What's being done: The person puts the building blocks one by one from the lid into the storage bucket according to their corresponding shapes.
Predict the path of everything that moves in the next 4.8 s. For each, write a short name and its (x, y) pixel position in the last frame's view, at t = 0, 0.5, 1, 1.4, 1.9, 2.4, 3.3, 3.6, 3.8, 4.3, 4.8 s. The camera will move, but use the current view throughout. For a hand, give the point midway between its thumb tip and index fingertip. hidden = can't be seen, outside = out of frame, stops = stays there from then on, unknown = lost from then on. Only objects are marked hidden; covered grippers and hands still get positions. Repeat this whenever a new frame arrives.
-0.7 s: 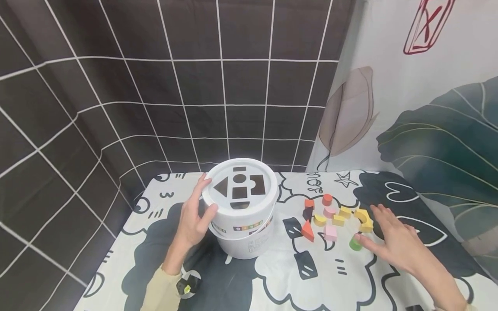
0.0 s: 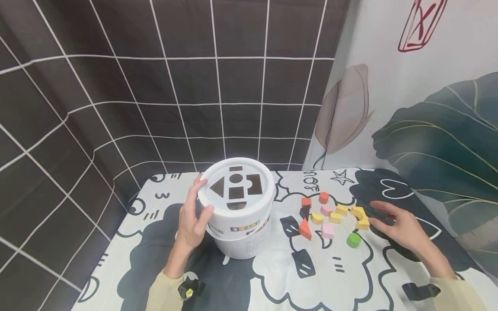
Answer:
yellow arch block: (360, 217) (360, 217) (361, 218) (360, 218) (361, 217) (361, 211) (347, 195) (338, 189) (330, 186) (315, 180) (295, 174)
right hand: (376, 214) (369, 218) (366, 219) (365, 220) (367, 218) (366, 212) (352, 196) (343, 191) (336, 186) (320, 181) (301, 175)

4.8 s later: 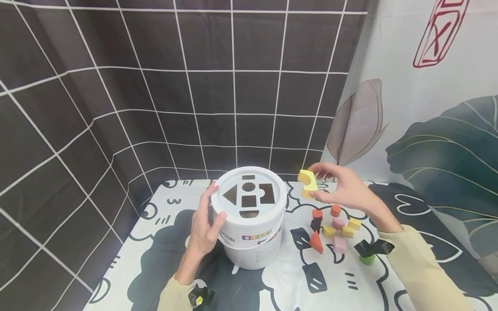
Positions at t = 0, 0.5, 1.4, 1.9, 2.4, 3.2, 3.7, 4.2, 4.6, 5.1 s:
yellow arch block: (308, 183) (289, 181) (269, 186) (267, 187) (267, 189) hidden hidden hidden hidden hidden
right hand: (314, 184) (295, 182) (275, 186) (272, 189) (272, 190) (311, 183) (346, 195) (362, 212) (369, 229) (373, 241)

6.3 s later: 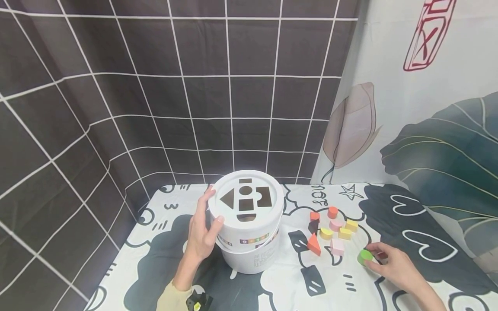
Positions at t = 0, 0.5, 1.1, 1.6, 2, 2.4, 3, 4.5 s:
green cylinder block: (365, 257) (365, 257) (365, 254) (361, 239) (355, 228) (350, 218) (328, 201) (280, 180)
right hand: (370, 258) (369, 260) (370, 256) (367, 241) (361, 229) (355, 221) (333, 203) (286, 181)

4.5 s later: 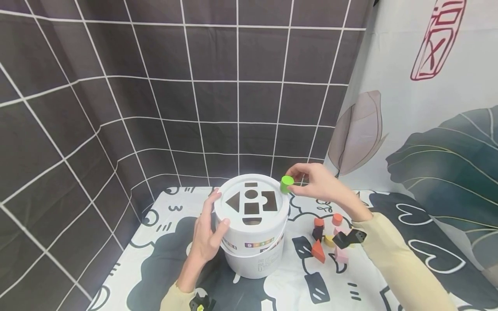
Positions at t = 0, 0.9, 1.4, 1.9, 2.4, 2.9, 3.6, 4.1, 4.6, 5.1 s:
green cylinder block: (286, 184) (259, 187) (252, 190) hidden hidden hidden hidden hidden hidden hidden
right hand: (292, 186) (263, 188) (257, 190) (289, 179) (331, 190) (358, 211) (371, 229) (374, 233) (373, 235) (368, 235)

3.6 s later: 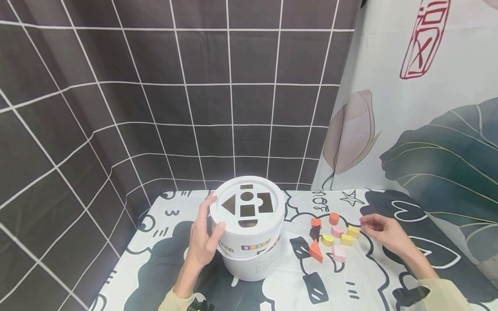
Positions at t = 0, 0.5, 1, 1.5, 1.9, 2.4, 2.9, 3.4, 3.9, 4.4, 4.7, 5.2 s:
small yellow rectangular block: (353, 232) (353, 232) (353, 232) (353, 232) (354, 232) (355, 229) (352, 222) (343, 211) (329, 200) (316, 191) (307, 186) (291, 179)
right hand: (367, 227) (370, 231) (369, 233) (364, 233) (364, 234) (365, 231) (362, 224) (352, 213) (339, 201) (324, 192) (316, 187) (300, 179)

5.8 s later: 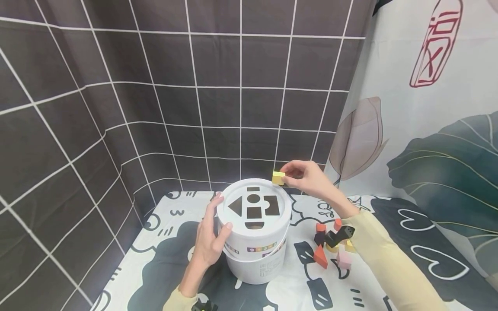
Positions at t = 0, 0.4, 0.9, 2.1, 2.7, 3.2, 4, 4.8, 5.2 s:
small yellow rectangular block: (279, 178) (264, 180) (255, 182) hidden hidden hidden hidden hidden hidden
right hand: (286, 178) (271, 179) (262, 182) (278, 178) (330, 186) (351, 205) (365, 233) (365, 244) (364, 247)

